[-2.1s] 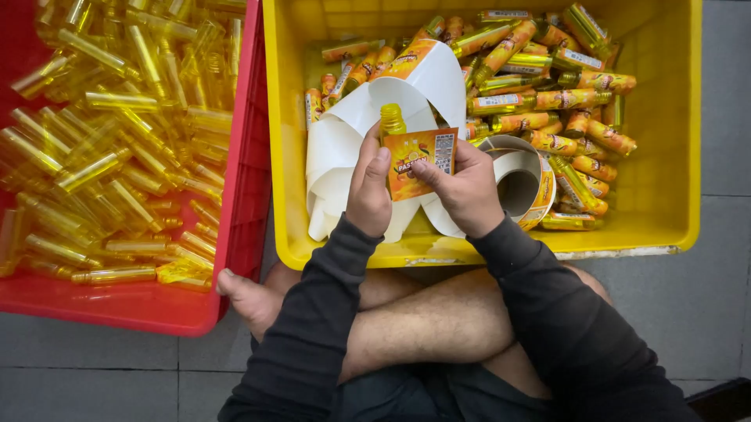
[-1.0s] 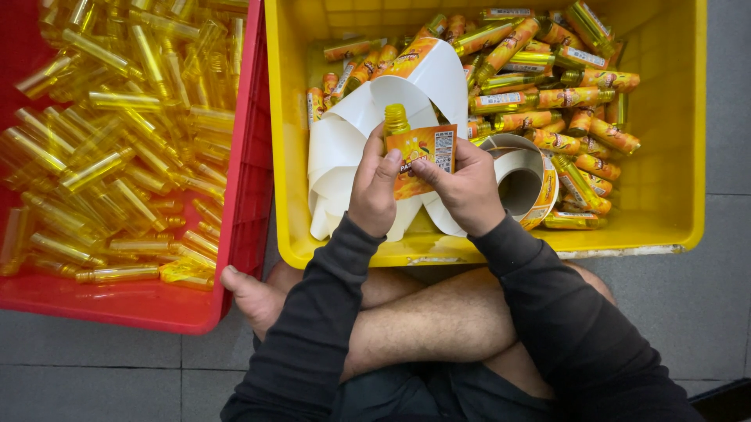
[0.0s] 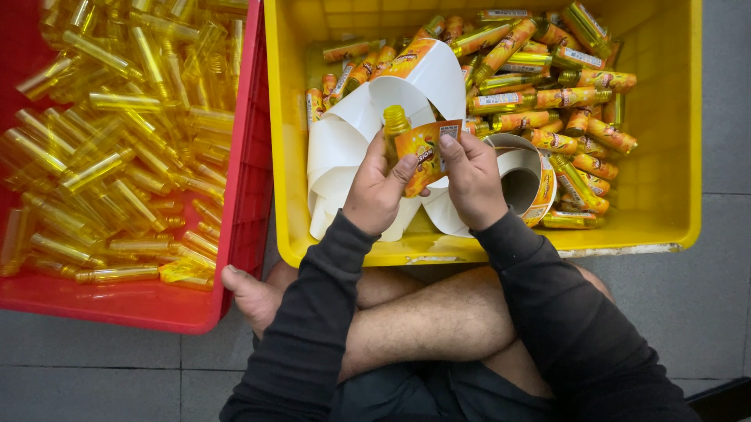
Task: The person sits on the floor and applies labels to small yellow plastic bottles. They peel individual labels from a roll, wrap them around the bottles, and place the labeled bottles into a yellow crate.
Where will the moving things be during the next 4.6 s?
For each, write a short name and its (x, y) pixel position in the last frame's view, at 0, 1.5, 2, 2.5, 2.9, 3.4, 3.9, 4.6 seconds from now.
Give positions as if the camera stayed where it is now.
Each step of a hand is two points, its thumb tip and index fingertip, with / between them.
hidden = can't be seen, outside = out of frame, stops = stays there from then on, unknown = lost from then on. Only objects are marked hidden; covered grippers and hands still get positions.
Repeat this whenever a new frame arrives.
small yellow plastic bottle: (398, 134) (396, 127) (390, 128) (381, 127) (382, 125) (386, 131) (390, 131) (382, 133)
orange printed label: (426, 154) (422, 150) (416, 152) (408, 151) (410, 148) (412, 151) (413, 151) (410, 157)
left hand: (409, 157)/(410, 123) (407, 149)/(412, 119) (399, 145)/(406, 126) (389, 139)/(400, 131) (400, 152)/(390, 125) (398, 163)/(385, 122) (415, 171)/(397, 124) (379, 133)/(395, 131)
right hand: (449, 137)/(430, 146) (443, 129)/(428, 147) (440, 135)/(431, 143) (432, 139)/(427, 147) (437, 136)/(432, 146) (434, 139)/(430, 147) (434, 139)/(429, 147) (422, 149)/(419, 156)

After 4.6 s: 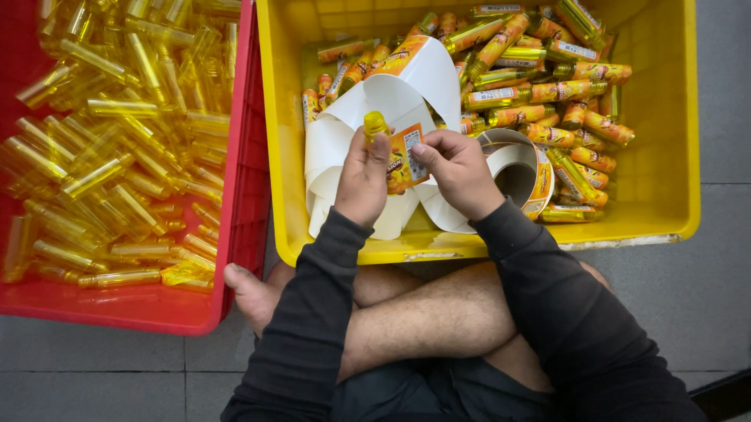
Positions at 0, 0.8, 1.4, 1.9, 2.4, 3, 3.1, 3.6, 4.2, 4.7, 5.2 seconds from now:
small yellow plastic bottle: (377, 135) (385, 132) (372, 129) (371, 128) (369, 138) (374, 140) (374, 141) (403, 157) (426, 159) (534, 35) (533, 80)
orange printed label: (405, 157) (403, 153) (386, 148) (385, 145) (373, 154) (375, 153) (374, 153) (397, 168) (422, 165) (534, 27) (540, 79)
left hand: (373, 135)/(390, 132) (399, 154)/(395, 130) (392, 152)/(382, 130) (384, 149)/(380, 130) (385, 137)/(385, 149) (392, 146)/(388, 149) (390, 139)/(390, 155) (422, 159)/(409, 177) (425, 184)/(405, 137) (412, 169)/(409, 147) (368, 141)/(335, 106)
right hand: (417, 149)/(414, 156) (416, 148)/(413, 155) (410, 165)/(404, 159) (409, 164)/(403, 153) (410, 162)/(404, 154) (427, 138)/(419, 141) (426, 138)/(418, 141) (425, 148)/(406, 133) (430, 138)/(426, 124) (468, 124)/(498, 80) (370, 210)/(371, 182)

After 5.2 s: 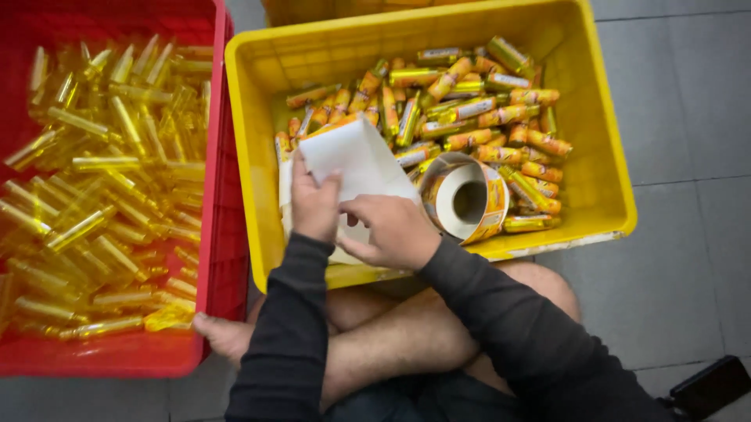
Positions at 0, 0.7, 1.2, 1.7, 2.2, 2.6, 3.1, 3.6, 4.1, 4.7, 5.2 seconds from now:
small yellow plastic bottle: hidden hidden hidden hidden hidden hidden hidden hidden hidden (163, 192) (365, 157)
orange printed label: hidden (407, 150) (382, 158) (381, 176) (380, 175) (458, 114) (297, 224) (88, 359) (105, 301) (378, 188) (445, 156)
label roll with trailing white backing strip: (466, 198) (481, 190) (475, 191) (477, 189) (475, 185) (465, 196) (486, 191) stops
left hand: (336, 174)/(303, 147) (368, 204)/(369, 164) (367, 181)/(369, 174) (376, 194)/(380, 184) (373, 195)/(375, 165) (338, 200)/(342, 159) (325, 250)/(265, 196) (97, 385)/(18, 366) (49, 257)/(32, 235) (161, 213)/(148, 181) (370, 172)/(360, 149)
right hand: (343, 235)/(341, 210) (408, 169)/(421, 150) (367, 190)/(373, 161) (388, 179)/(378, 170) (386, 183)/(375, 174) (483, 94)/(477, 107) (293, 279)/(294, 222) (110, 332)/(119, 335) (117, 294)/(116, 295) (361, 212)/(381, 181) (447, 163)/(447, 150)

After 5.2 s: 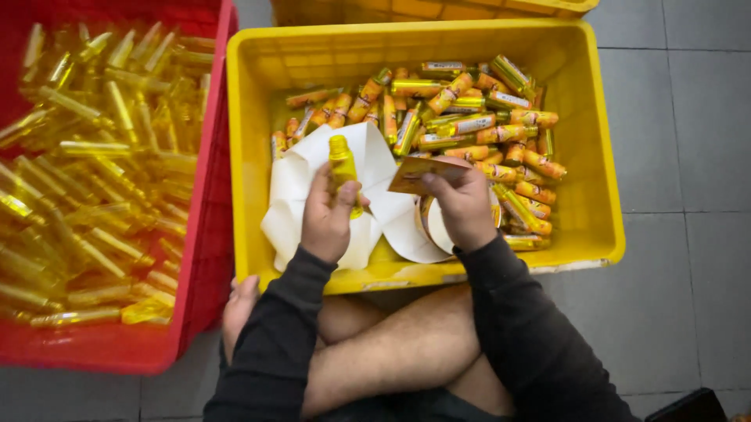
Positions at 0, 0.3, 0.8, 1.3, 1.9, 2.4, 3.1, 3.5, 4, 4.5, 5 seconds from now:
small yellow plastic bottle: (343, 170) (340, 172) (341, 175) (353, 184) stops
orange printed label: (425, 176) (417, 179) (403, 184) (400, 193) (391, 198) (388, 200) (388, 209) (385, 207) stops
left hand: (346, 186)/(340, 161) (338, 181)/(328, 152) (347, 187)/(324, 156) (347, 193)/(342, 157) (345, 191)/(347, 158) (341, 190)/(345, 156) (340, 190)/(349, 159) (337, 192)/(349, 161) stops
right hand: (426, 183)/(428, 171) (415, 183)/(415, 174) (403, 187)/(400, 180) (403, 193)/(399, 187) (389, 197)/(388, 193) (387, 200)/(386, 194) (381, 209)/(382, 200) (378, 205)/(379, 198) stops

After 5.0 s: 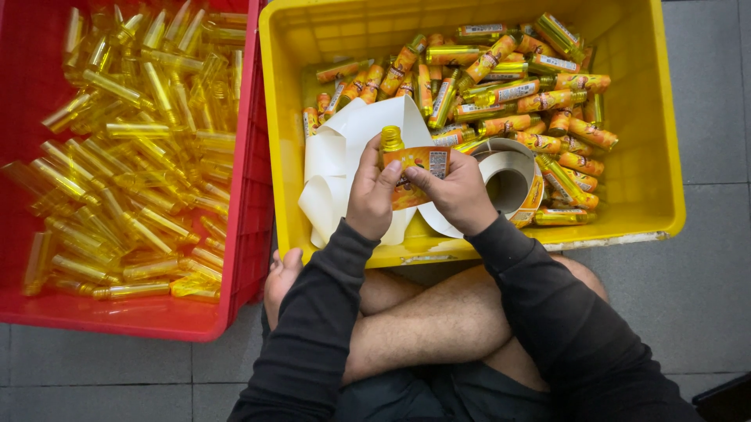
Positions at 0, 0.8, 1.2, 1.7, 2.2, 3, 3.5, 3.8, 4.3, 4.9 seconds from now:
small yellow plastic bottle: (393, 150) (397, 154) (396, 153) (384, 150) (373, 150) (383, 143) (383, 144) (379, 146) (373, 150) (384, 158)
orange printed label: (418, 175) (418, 166) (420, 165) (412, 161) (402, 164) (405, 156) (406, 156) (402, 161) (396, 167) (398, 168)
left hand: (387, 164)/(389, 129) (409, 174)/(395, 132) (406, 172)/(391, 133) (391, 155)/(397, 141) (381, 149)/(389, 144) (398, 180)/(385, 134) (406, 175)/(392, 139) (395, 158)/(387, 140) (382, 148)/(388, 143) (348, 145)/(398, 146)
right hand: (410, 173)/(412, 168) (422, 152)/(426, 146) (426, 152)/(427, 147) (427, 148)/(428, 141) (420, 156)/(423, 144) (424, 146)/(428, 135) (422, 150)/(428, 138) (415, 154)/(421, 138) (409, 171)/(414, 142) (409, 166)/(418, 141)

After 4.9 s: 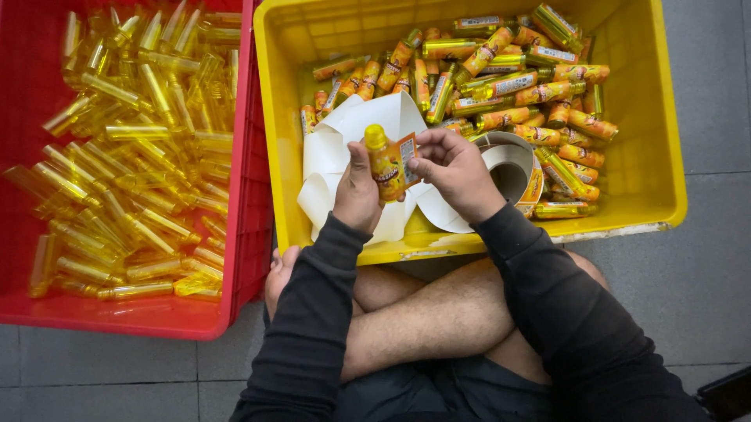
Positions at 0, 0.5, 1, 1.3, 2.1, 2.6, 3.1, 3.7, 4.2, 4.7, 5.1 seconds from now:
small yellow plastic bottle: (381, 157) (380, 152) (384, 147) (383, 148) (384, 162) (393, 164) (380, 176) (380, 188) (451, 214) stops
orange printed label: (395, 166) (399, 166) (400, 159) (399, 157) (392, 166) (396, 165) (387, 177) (388, 189) (450, 216) stops
left hand: (344, 144)/(395, 145) (379, 150)/(395, 141) (400, 165)/(387, 135) (400, 165)/(386, 137) (404, 179)/(381, 150) (410, 181)/(386, 153) (389, 171)/(376, 165) (377, 170)/(395, 171) (443, 287)/(442, 280) (497, 311)/(458, 311) (581, 342)/(544, 328)
right hand: (407, 164)/(416, 139) (410, 163)/(414, 142) (409, 156)/(412, 141) (409, 153)/(413, 137) (407, 167)/(411, 143) (415, 169)/(422, 148) (410, 171)/(411, 154) (405, 203)/(394, 189) (453, 190)/(464, 164) (501, 219)/(501, 207) (550, 222)/(546, 219)

